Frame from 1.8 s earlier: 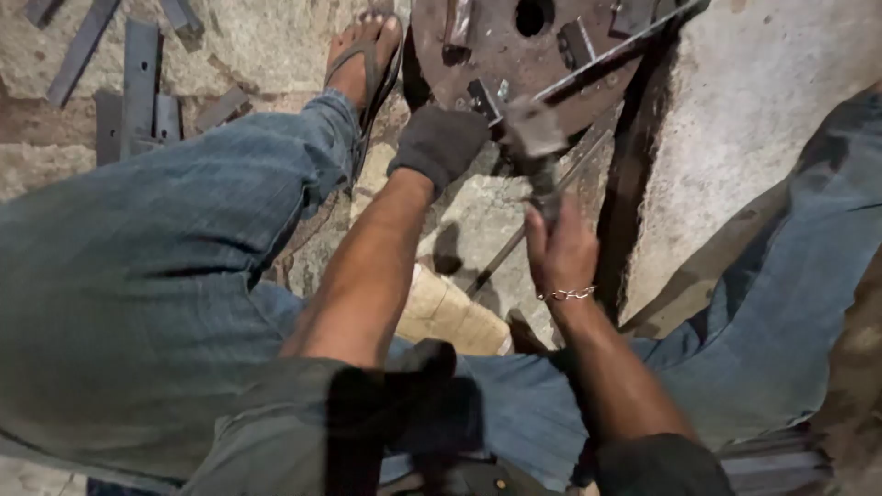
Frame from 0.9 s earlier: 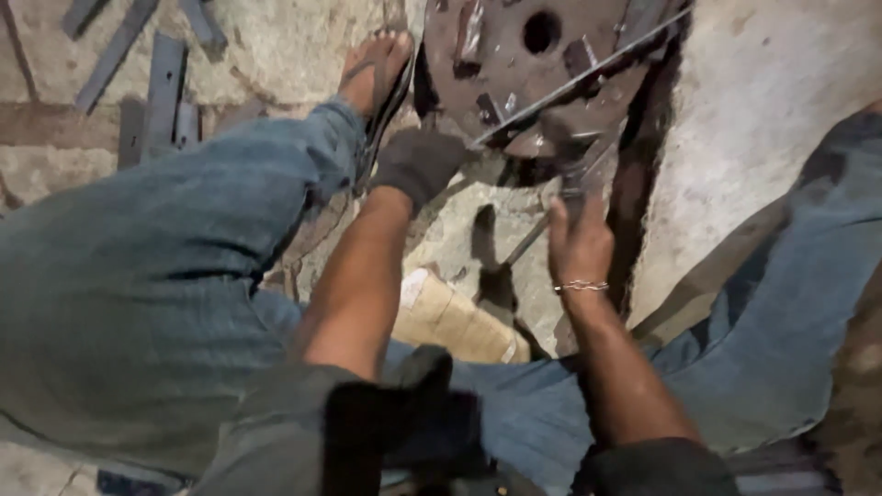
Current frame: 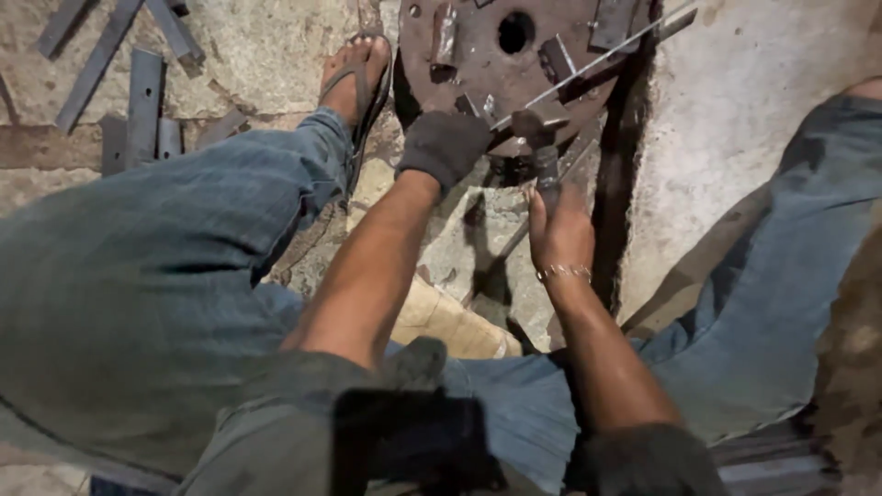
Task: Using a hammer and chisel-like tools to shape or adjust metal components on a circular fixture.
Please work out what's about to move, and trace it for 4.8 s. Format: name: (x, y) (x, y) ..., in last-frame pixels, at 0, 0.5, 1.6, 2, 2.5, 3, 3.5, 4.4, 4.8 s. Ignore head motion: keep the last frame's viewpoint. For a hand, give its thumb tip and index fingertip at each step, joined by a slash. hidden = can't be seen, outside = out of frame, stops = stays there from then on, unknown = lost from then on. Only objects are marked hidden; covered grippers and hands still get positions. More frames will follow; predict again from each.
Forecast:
metal-handled hammer: (544, 165) (543, 173) (613, 163) (545, 149) (546, 128) (508, 137) (620, 165) (803, 206) (803, 206)
flat grey steel strip: (576, 74) (577, 81) (578, 77) (575, 65) (584, 64) (586, 75) (567, 64) (608, 103) (611, 134)
left hand: (475, 137)/(470, 141) (464, 151)/(460, 155) (463, 140)/(457, 143) (473, 129)/(467, 132) (471, 124)/(466, 128) (467, 123)/(462, 127) (483, 134)/(479, 136) (543, 168)/(539, 151) (590, 114)/(603, 108)
right hand: (531, 198)/(558, 190) (536, 206)/(564, 193) (556, 187)/(584, 175) (527, 200)/(554, 182) (533, 187)/(563, 171) (528, 187)/(560, 165) (598, 179)/(618, 186) (589, 178)/(583, 175) (641, 186)/(625, 199)

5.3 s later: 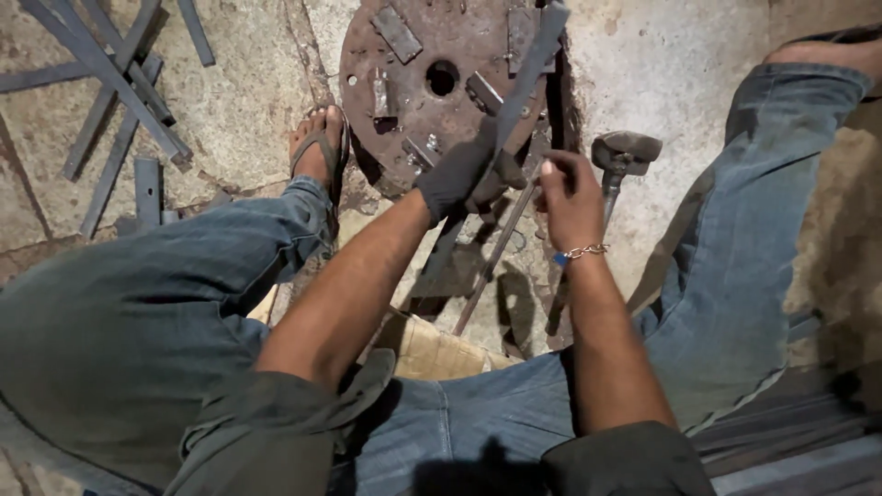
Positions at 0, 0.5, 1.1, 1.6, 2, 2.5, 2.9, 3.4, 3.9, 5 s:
metal-handled hammer: (612, 186) (612, 186) (636, 179) (648, 144) (720, 136) (693, 133) (664, 135) (643, 161) (669, 199) (739, 186)
flat grey steel strip: (499, 135) (504, 137) (546, 165) (541, 160) (538, 157) (534, 156) (534, 158) (536, 162) (542, 182) (622, 196)
left hand: (486, 116)/(513, 183) (493, 123)/(514, 180) (528, 193)/(538, 178) (543, 167)/(519, 173) (543, 163)/(520, 169) (541, 161)/(519, 165) (541, 164)/(517, 169) (539, 175)/(521, 175) (532, 186)/(539, 207) (498, 238)/(485, 233)
right hand: (547, 165)/(549, 156) (539, 172)/(543, 158) (593, 211)/(620, 212) (615, 185)/(630, 198) (653, 185)/(684, 185) (629, 189)/(657, 186) (622, 194)/(647, 195) (613, 195)/(634, 206) (613, 204)/(625, 197) (624, 197)/(627, 184)

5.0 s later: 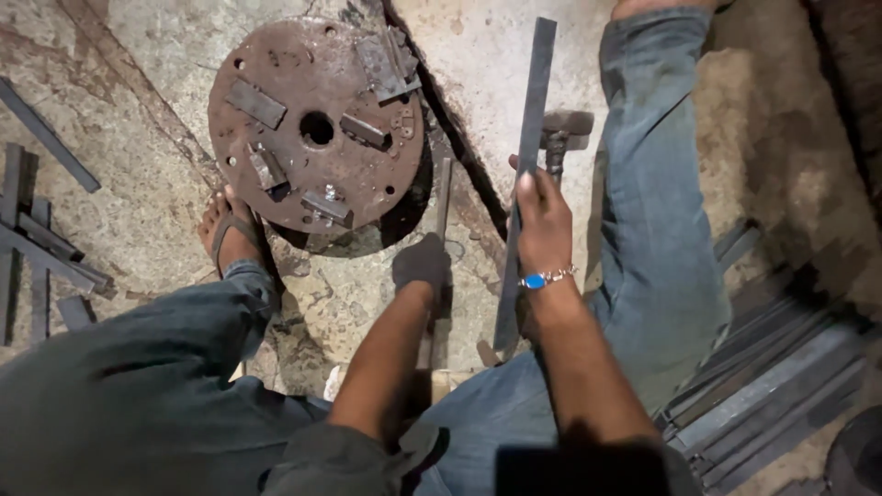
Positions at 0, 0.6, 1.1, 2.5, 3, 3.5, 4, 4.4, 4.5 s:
flat grey steel strip: (525, 179) (525, 162) (518, 157) (527, 147) (529, 149) (532, 148) (532, 151) (569, 164) (562, 152)
rusty square metal rod: (437, 255) (466, 166) (496, 166) (504, 162) (503, 165) (507, 166) (506, 166) (492, 179) (491, 178)
left hand: (448, 252)/(437, 251) (472, 132)/(475, 112) (500, 127)/(502, 107) (503, 119)/(512, 101) (507, 133)/(510, 105) (507, 128)/(511, 105) (508, 138)/(510, 110) (492, 118)/(512, 96) (486, 115)/(513, 98)
right hand: (523, 179)/(528, 166) (521, 169)/(530, 139) (512, 166)/(525, 135) (526, 165)/(536, 130) (527, 165)/(536, 131) (528, 164)/(538, 130) (525, 166)/(538, 133) (587, 174)/(554, 181) (568, 165)/(552, 134)

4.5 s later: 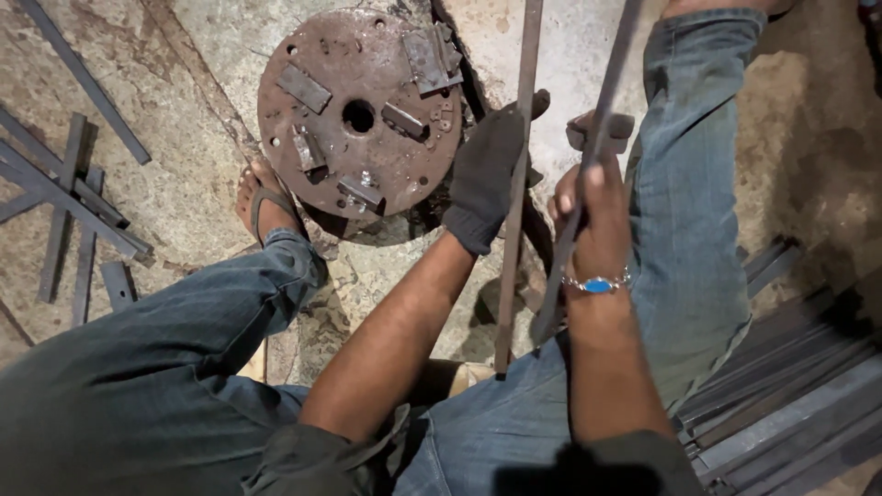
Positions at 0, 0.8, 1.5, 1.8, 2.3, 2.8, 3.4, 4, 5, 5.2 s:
flat grey steel strip: (593, 152) (547, 152) (545, 151) (541, 153) (551, 152) (556, 160) (547, 157) (544, 153) stops
left hand: (516, 113)/(543, 97) (537, 143)/(535, 110) (531, 129)/(528, 106) (529, 131)/(526, 113) (540, 144)/(538, 115) (540, 151)/(546, 110) (535, 142)/(535, 120) (538, 150)/(533, 117) (517, 123)/(524, 114) (518, 122)/(526, 113)
right hand: (598, 165)/(583, 134) (546, 167)/(567, 133) (544, 169)/(562, 137) (541, 170)/(557, 136) (550, 167)/(570, 131) (554, 175)/(552, 156) (545, 172)/(557, 153) (541, 170)/(555, 146) stops

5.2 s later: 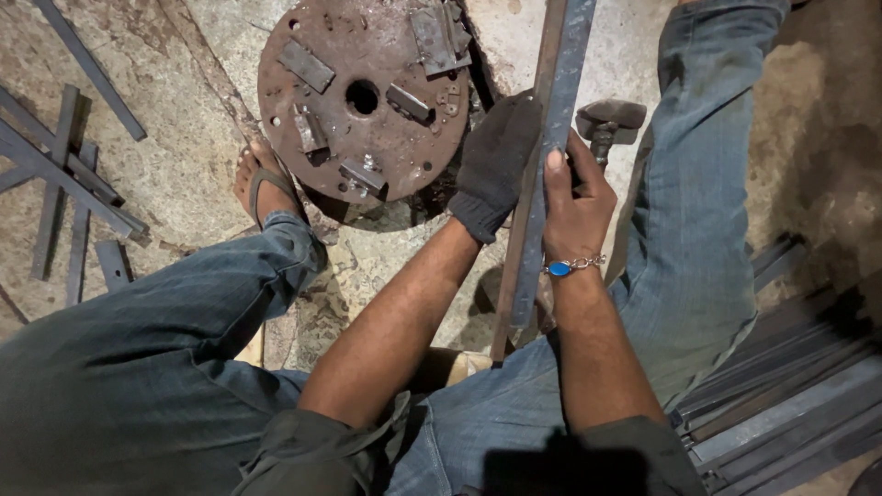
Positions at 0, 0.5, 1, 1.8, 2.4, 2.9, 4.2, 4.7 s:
flat grey steel strip: (554, 142) (554, 143) (553, 143) (554, 146) (558, 148) (559, 148) (663, 90) (641, 102)
rusty square metal rod: (529, 165) (531, 166) (530, 167) (531, 170) (533, 168) (535, 165) (637, 56) (618, 68)
left hand: (533, 108)/(541, 100) (534, 113)/(541, 102) (533, 115)/(539, 101) (527, 114)/(538, 110) (542, 130)/(540, 99) (551, 139)/(543, 103) (587, 123)/(600, 103) (591, 101)/(604, 81)
right hand: (552, 154)/(566, 130) (554, 156)/(569, 131) (553, 158)/(566, 133) (554, 156)/(567, 134) (558, 158)/(569, 136) (560, 159)/(570, 137) (613, 182)/(608, 157) (613, 165)/(625, 126)

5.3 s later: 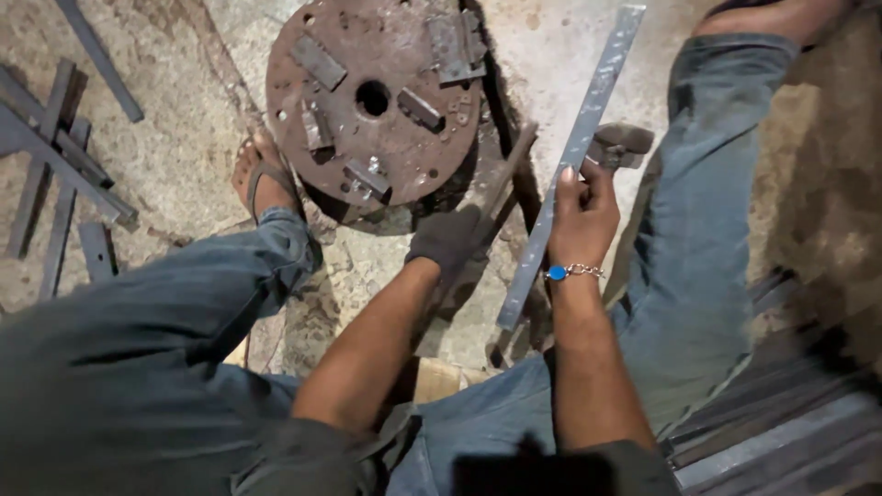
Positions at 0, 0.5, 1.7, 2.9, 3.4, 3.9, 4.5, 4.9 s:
metal-handled hammer: (611, 161) (611, 161) (605, 185) (434, 146) (432, 152) (428, 154) (443, 152) (452, 138)
flat grey steel strip: (571, 165) (496, 190) (421, 155) (420, 140) (407, 153) (397, 162) (415, 143) (419, 136)
rusty square metal rod: (480, 220) (453, 240) (435, 250) stops
left hand: (490, 221)/(473, 222) (456, 238)/(453, 236) (395, 200)/(387, 194) (395, 181)/(383, 188) (383, 200)/(384, 206) (375, 203)/(369, 205) (388, 200)/(387, 192) (375, 192)/(375, 191)
right hand: (565, 173)/(574, 164) (492, 191)/(505, 193) (597, 210)/(618, 206) (473, 177)/(493, 173) (475, 180)/(494, 179) (470, 183)/(491, 183) (477, 186)/(498, 192) (488, 176)/(501, 176)

